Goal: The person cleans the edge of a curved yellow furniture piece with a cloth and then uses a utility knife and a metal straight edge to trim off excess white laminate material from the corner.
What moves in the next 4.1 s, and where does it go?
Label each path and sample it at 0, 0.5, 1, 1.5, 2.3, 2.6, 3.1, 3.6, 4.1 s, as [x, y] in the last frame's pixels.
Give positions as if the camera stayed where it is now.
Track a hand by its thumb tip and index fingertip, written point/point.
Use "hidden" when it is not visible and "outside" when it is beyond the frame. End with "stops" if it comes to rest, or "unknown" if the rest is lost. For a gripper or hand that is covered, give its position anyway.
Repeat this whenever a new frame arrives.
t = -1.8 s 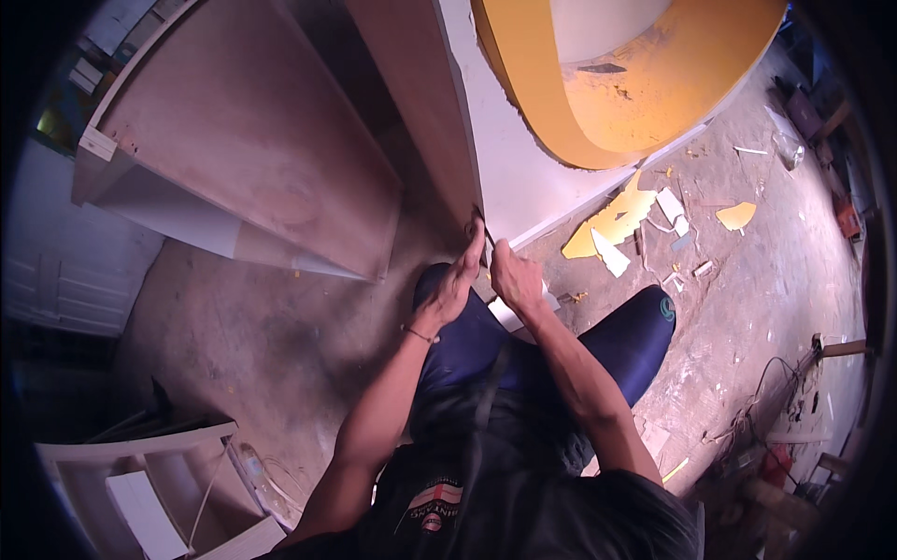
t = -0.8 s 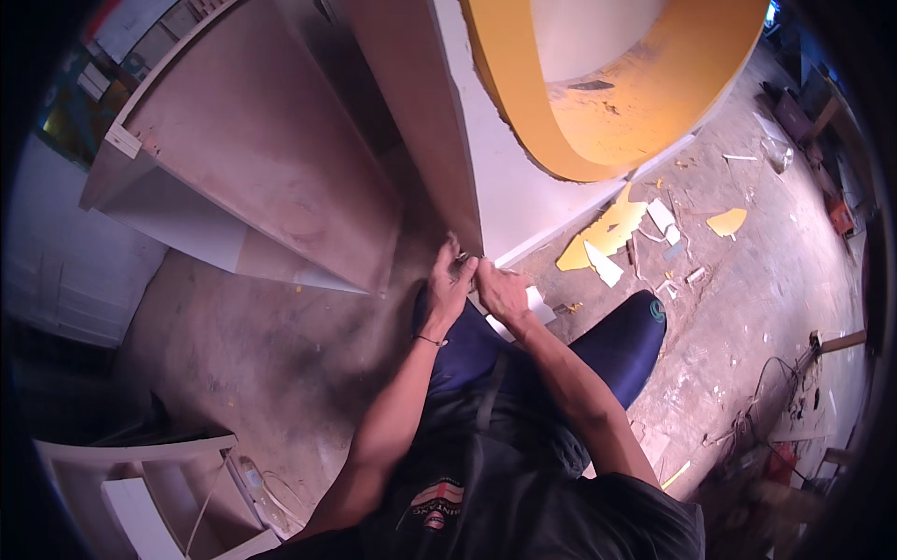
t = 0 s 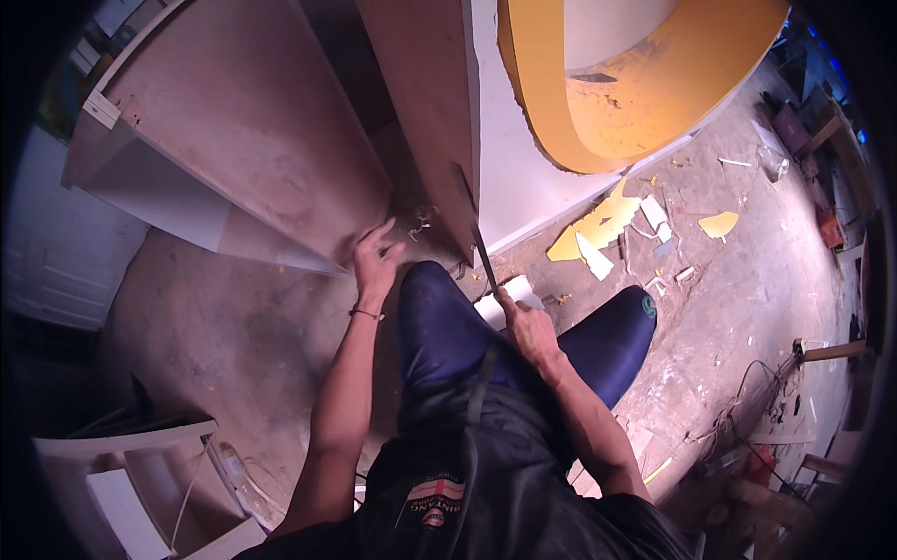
long metal blade tool with black and red handle: [482, 249] [474, 222] [466, 217] [462, 224] [519, 294] [626, 318] [678, 255] [509, 99] [509, 92]
left hand: [407, 246]/[396, 217] [465, 203]/[476, 220] [458, 207]/[465, 214] [454, 227]/[467, 219] [516, 176]/[476, 118] [520, 143]/[484, 79] [321, 206]/[294, 164] [507, 130]/[489, 90] [507, 128]/[489, 91]
right hand: [514, 315]/[503, 290] [508, 287]/[499, 265] [496, 278]/[490, 257] [492, 287]/[491, 264] [560, 375]/[552, 357] [604, 455]/[620, 398] [772, 389]/[771, 328] [574, 138]/[549, 46] [574, 110]/[543, 22]

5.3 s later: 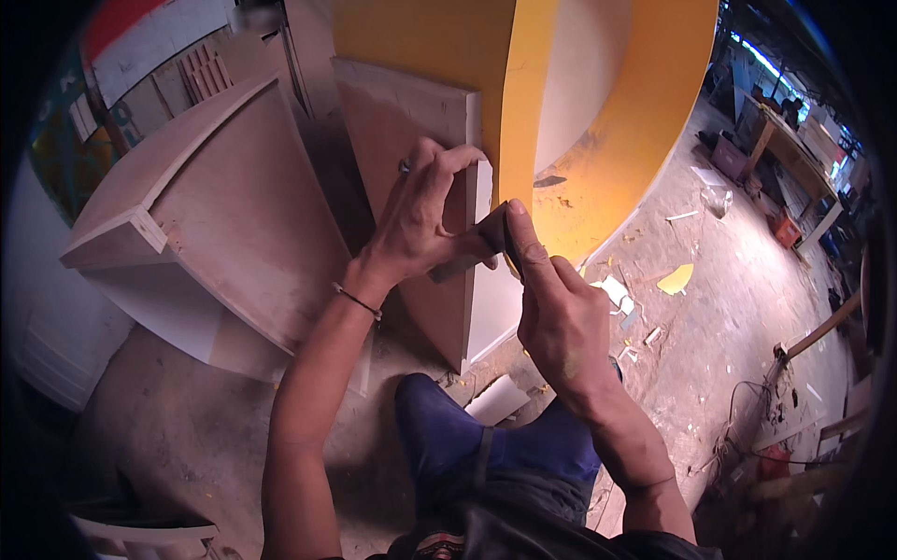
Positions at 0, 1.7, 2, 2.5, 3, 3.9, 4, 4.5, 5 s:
long metal blade tool with black and red handle: [481, 241] [474, 233] [473, 218] [475, 221] [497, 334] [492, 298] [492, 294] [487, 230] [464, 215]
left hand: [496, 254]/[480, 152] [456, 192]/[464, 156] [454, 174]/[471, 158] [453, 170]/[474, 158] [451, 180]/[459, 162] [471, 158]/[479, 150] [475, 156]/[483, 151] [462, 229]/[445, 195] [481, 228]/[471, 197]
right hand: [540, 287]/[516, 206] [524, 259]/[503, 174] [520, 250]/[494, 164] [524, 236]/[488, 153] [540, 344]/[525, 286] [565, 302]/[558, 244] [568, 297]/[560, 239] [545, 253]/[534, 193] [518, 233]/[503, 176]

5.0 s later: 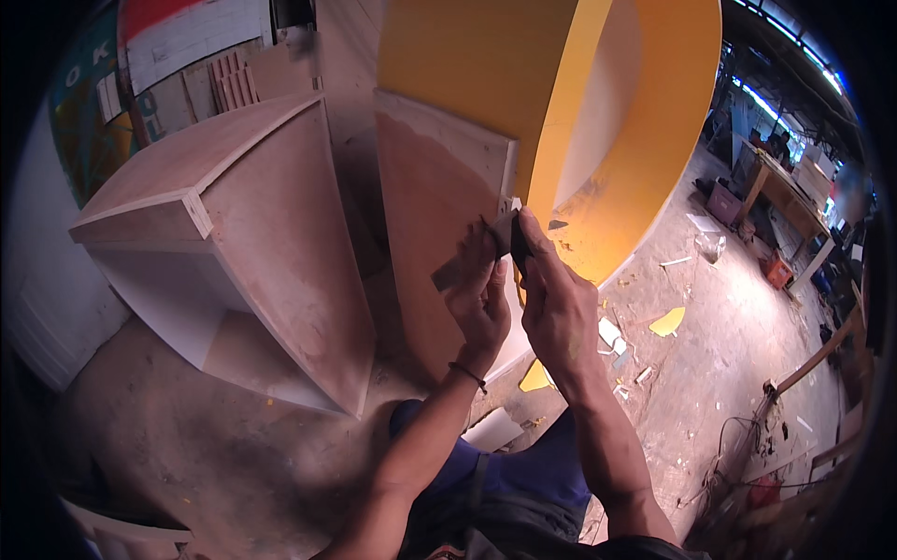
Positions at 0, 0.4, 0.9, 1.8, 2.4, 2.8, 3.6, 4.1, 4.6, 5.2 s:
long metal blade tool with black and red handle: [488, 246] [495, 249] [491, 240] [651, 410] [688, 439] [703, 438] [716, 411] [600, 377] [582, 351] [567, 351]
left hand: [500, 260]/[493, 232] [500, 259]/[493, 231] [500, 258]/[491, 230] [456, 197]/[457, 188] [457, 218]/[437, 206] [467, 254]/[448, 248] [488, 331]/[452, 314] [409, 333]/[392, 327] [440, 356]/[413, 356] [528, 335]/[526, 334]
right hand: [536, 264]/[528, 215] [540, 269]/[531, 217] [527, 260]/[517, 208] [704, 471]/[648, 474] [697, 444]/[677, 425] [696, 438]/[696, 427] [722, 380]/[720, 369] [583, 370]/[578, 359] [561, 350]/[554, 336] [555, 340]/[547, 327]

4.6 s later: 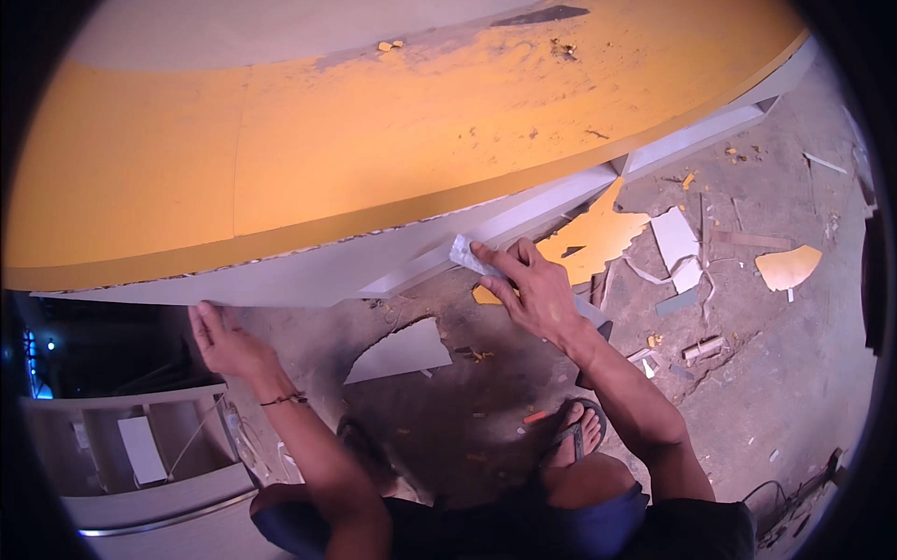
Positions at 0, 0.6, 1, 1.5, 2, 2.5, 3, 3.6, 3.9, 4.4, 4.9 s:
long metal blade tool with black and red handle: [540, 294] [503, 284] [507, 271] [518, 268] [524, 260] [525, 269] [530, 260] [543, 256] [542, 260] stops
left hand: [199, 306]/[196, 298] [422, 240]/[443, 230] [429, 236]/[448, 222] [434, 236]/[455, 217] [430, 234]/[448, 215] [459, 245]/[476, 225] [453, 233]/[470, 217] [451, 220]/[467, 210] [465, 227]/[479, 210] [469, 246]/[483, 223] [463, 238]/[482, 217]
right hand: [485, 281]/[478, 248] [454, 266]/[451, 234] [458, 258]/[456, 228] [465, 255]/[462, 223] [466, 246]/[462, 219] [479, 263]/[475, 231] [481, 250]/[475, 220] [482, 238]/[477, 208] [491, 246]/[487, 218] [491, 260]/[487, 232] [491, 259]/[489, 231]

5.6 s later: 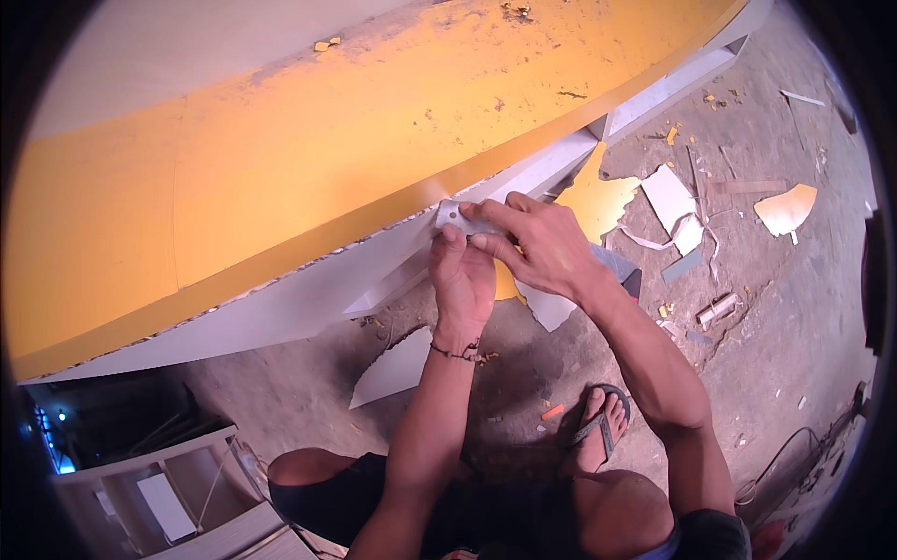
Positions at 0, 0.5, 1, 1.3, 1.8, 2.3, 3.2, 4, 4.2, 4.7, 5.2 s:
long metal blade tool with black and red handle: [542, 246] [552, 243] [559, 242] [549, 242] [552, 242] [555, 246] [560, 250] [572, 227] [573, 240] [581, 229] [586, 218]
left hand: [438, 224]/[459, 199] [456, 222]/[473, 194] [462, 223]/[483, 190] [457, 224]/[476, 189] [453, 215]/[478, 185] [446, 218]/[472, 185] [451, 209]/[483, 187] [461, 199]/[478, 178] [473, 204]/[491, 185] [477, 201]/[489, 181] [474, 190]/[483, 178]
right hand: [483, 242]/[475, 213] [490, 241]/[483, 212] [497, 238]/[490, 211] [490, 237]/[482, 213] [489, 234]/[482, 210] [485, 234]/[479, 206] [487, 230]/[488, 203] [496, 216]/[493, 190] [505, 228]/[501, 201] [506, 218]/[505, 195] [507, 210]/[503, 183]

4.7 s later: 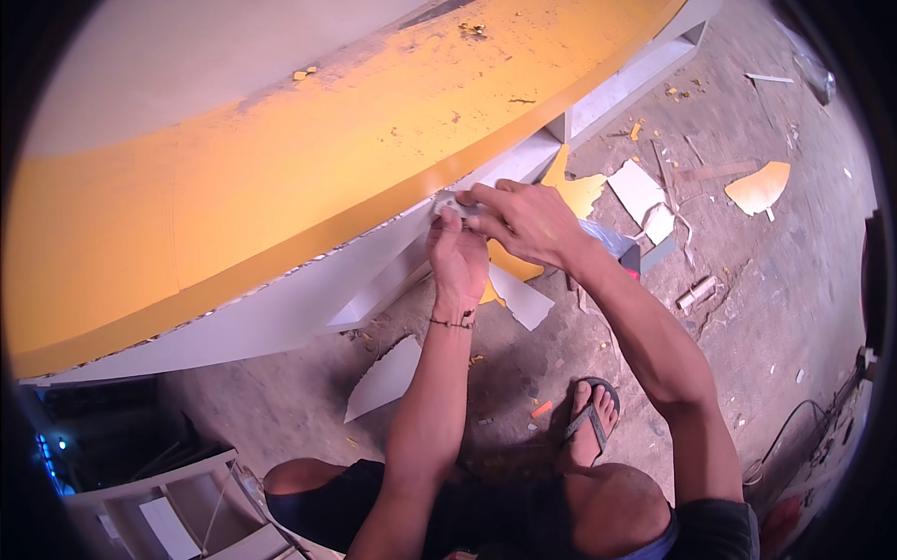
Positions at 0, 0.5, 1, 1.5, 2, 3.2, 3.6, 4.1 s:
long metal blade tool with black and red handle: [547, 225] [551, 215] [557, 207] [569, 199] [574, 198] [582, 186] [579, 176] [578, 188]
left hand: [447, 207]/[458, 189] [444, 198]/[452, 186] [446, 195]/[459, 178] [471, 196]/[478, 179] [467, 191]/[479, 187] [481, 190]/[482, 172] stops
right hand: [473, 220]/[473, 200] [474, 213]/[470, 189] [485, 207]/[480, 185] [494, 206]/[488, 183] [498, 200]/[493, 183] [503, 200]/[501, 179] [498, 196]/[493, 171] [502, 194]/[501, 177]

